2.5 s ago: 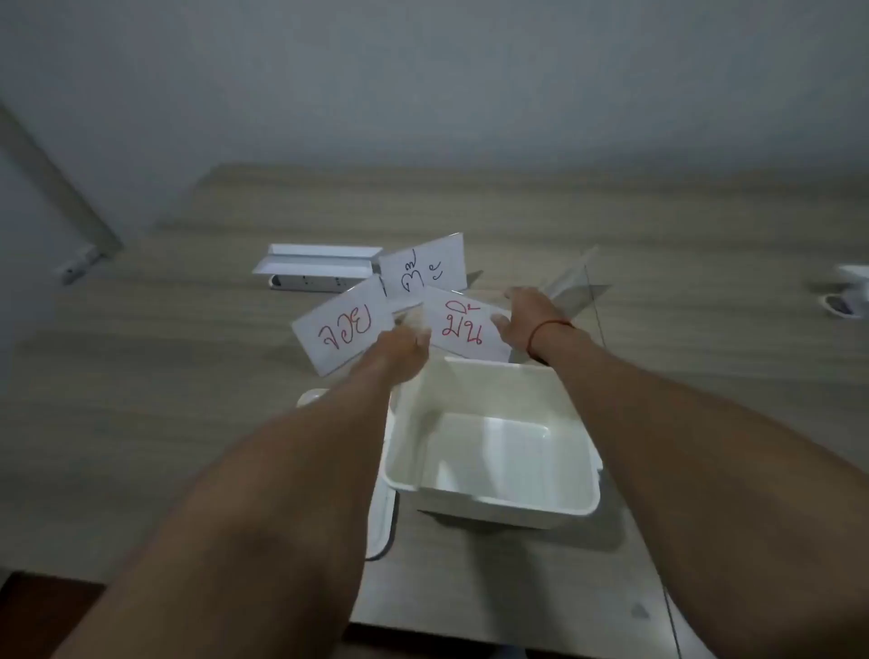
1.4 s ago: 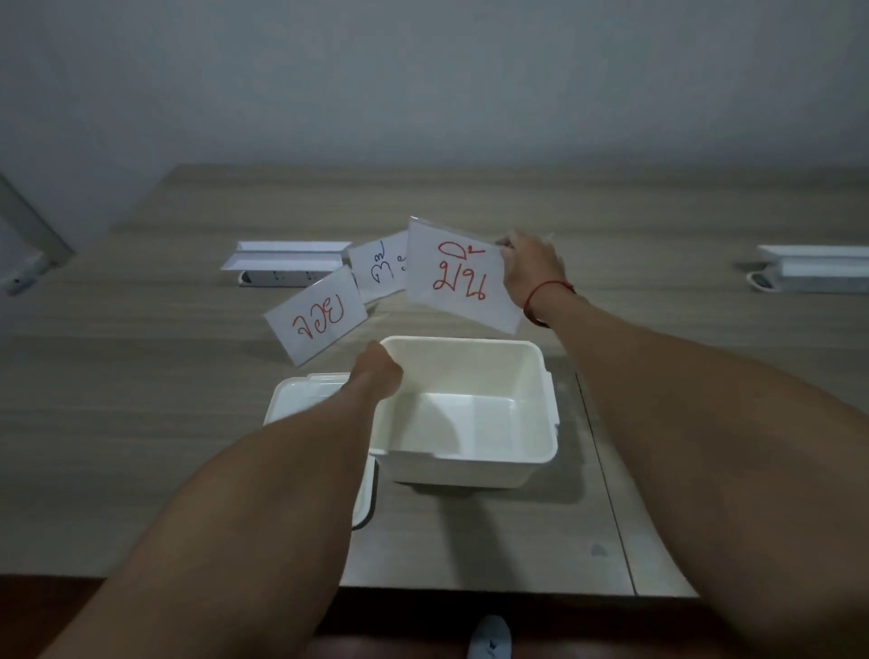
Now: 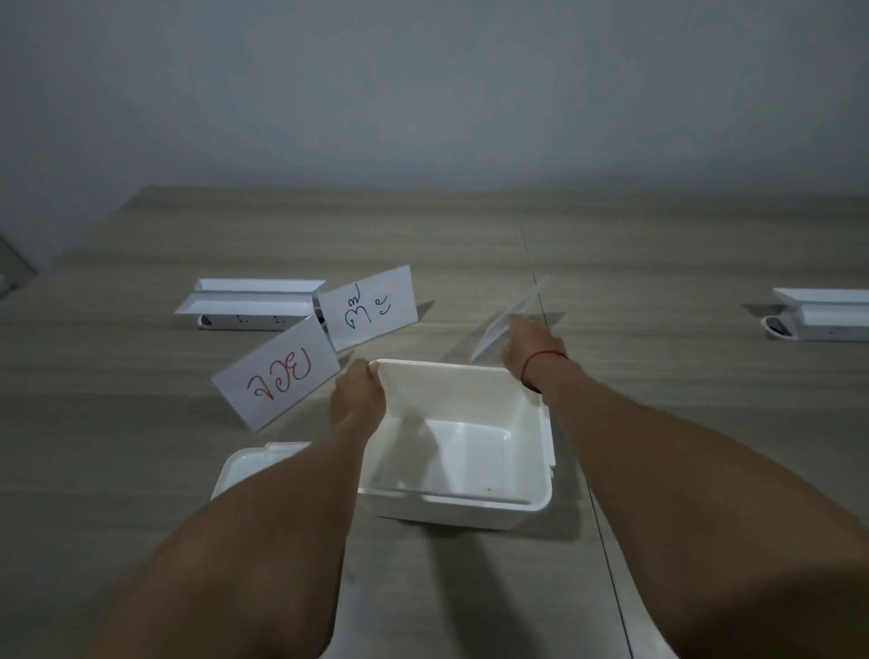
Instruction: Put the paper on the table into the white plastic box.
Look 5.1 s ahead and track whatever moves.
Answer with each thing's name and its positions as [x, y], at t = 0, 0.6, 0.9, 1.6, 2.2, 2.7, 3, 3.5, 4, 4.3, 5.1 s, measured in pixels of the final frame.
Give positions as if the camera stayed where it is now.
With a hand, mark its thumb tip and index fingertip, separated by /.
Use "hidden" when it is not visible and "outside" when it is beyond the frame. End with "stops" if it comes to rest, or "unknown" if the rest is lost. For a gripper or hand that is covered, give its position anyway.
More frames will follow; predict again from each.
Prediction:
white paper card with looping red writing: [509, 318] [501, 325] [501, 305] [457, 385] [436, 399] [422, 408] stops
white paper card with red writing จอย: [277, 374] [277, 374] [277, 374] [277, 374] [277, 374] [288, 366] [287, 357] [377, 297] [416, 413] [428, 411] hidden
white plastic box: [456, 442] [449, 410] [448, 411] [443, 427] [423, 415] [421, 410] [416, 407] [411, 415] [414, 406] stops
left hand: [370, 360]/[369, 377] [373, 333]/[369, 345] [369, 334]/[364, 349] [357, 366]/[359, 365] [334, 355]/[337, 363] [273, 349]/[263, 351] [273, 352]/[274, 341] [352, 261]/[350, 273] [407, 394]/[408, 397] [413, 412]/[399, 415] [370, 291]/[365, 281]
right hand: [518, 341]/[507, 326] [509, 312]/[499, 314] [506, 296]/[485, 283] [447, 330]/[430, 317] [417, 372]/[428, 375] [410, 343]/[406, 342] [414, 344]/[404, 336] [484, 399]/[502, 356] [477, 385]/[505, 372] [486, 393]/[513, 355] [453, 314]/[474, 344]

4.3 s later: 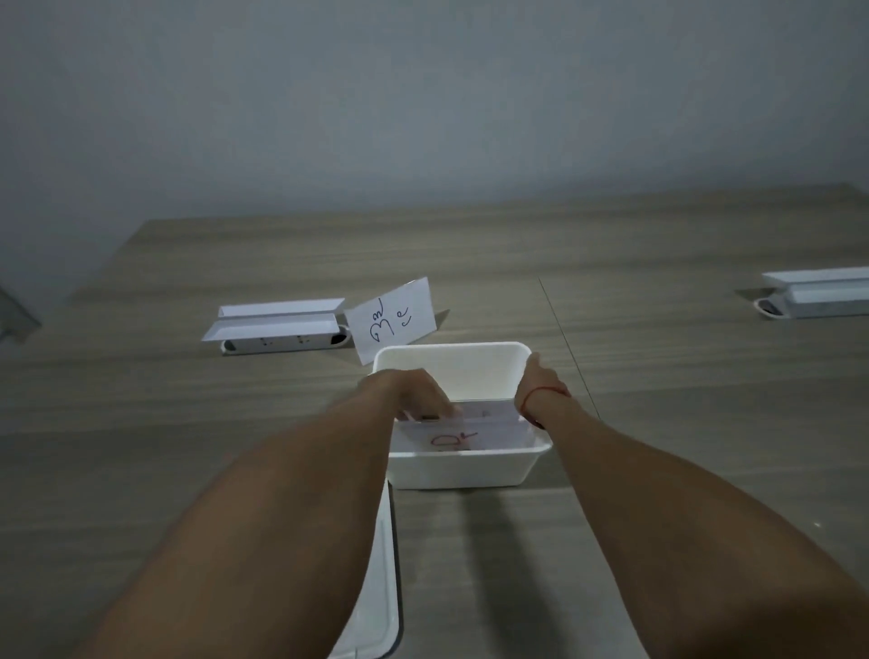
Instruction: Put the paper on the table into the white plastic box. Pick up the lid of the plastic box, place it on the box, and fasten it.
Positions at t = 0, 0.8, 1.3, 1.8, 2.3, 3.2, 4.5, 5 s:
white paper card with blue writing: [391, 319] [397, 313] [402, 288] [429, 297] [451, 388] hidden hidden hidden
white plastic lid with handle: [375, 584] [375, 584] [375, 584] [375, 584] [375, 584] [375, 584] [193, 478] [288, 390]
left hand: [460, 412]/[442, 418] [394, 304]/[388, 295] [383, 283]/[394, 276] [410, 278]/[420, 276] [443, 369]/[444, 374] [238, 468]/[221, 475] [161, 539]/[109, 509] [252, 432]/[273, 412]
right hand: [523, 388]/[542, 352] [479, 319]/[500, 345] [495, 320]/[516, 333] [536, 389]/[538, 373] [538, 390]/[542, 374] [313, 430]/[327, 437] [280, 390]/[294, 416] [368, 325]/[360, 335]

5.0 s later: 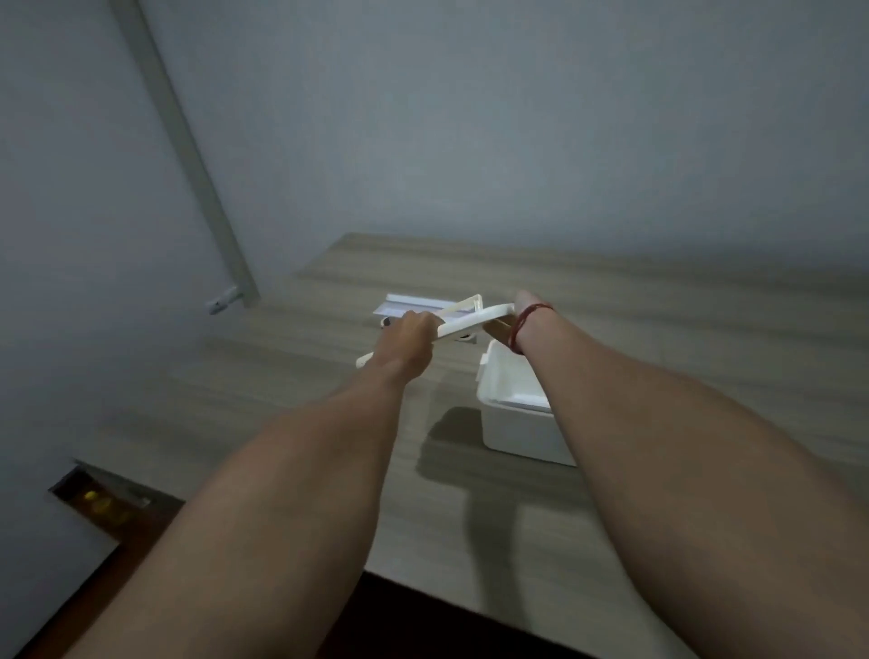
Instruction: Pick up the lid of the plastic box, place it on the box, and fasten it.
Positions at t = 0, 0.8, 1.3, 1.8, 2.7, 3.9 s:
white plastic lid with handle: [445, 327] [559, 367] [552, 380] [554, 383] [552, 382] [552, 376]
left hand: [424, 340]/[435, 336] [501, 342]/[480, 352] [496, 349]/[476, 360] [494, 354]/[475, 368] [497, 353]/[481, 369] [515, 324]/[485, 347]
right hand: [505, 295]/[498, 301] [630, 346]/[639, 361] [620, 365]/[632, 373] [621, 374]/[635, 384] [617, 373]/[635, 401] [596, 342]/[626, 372]

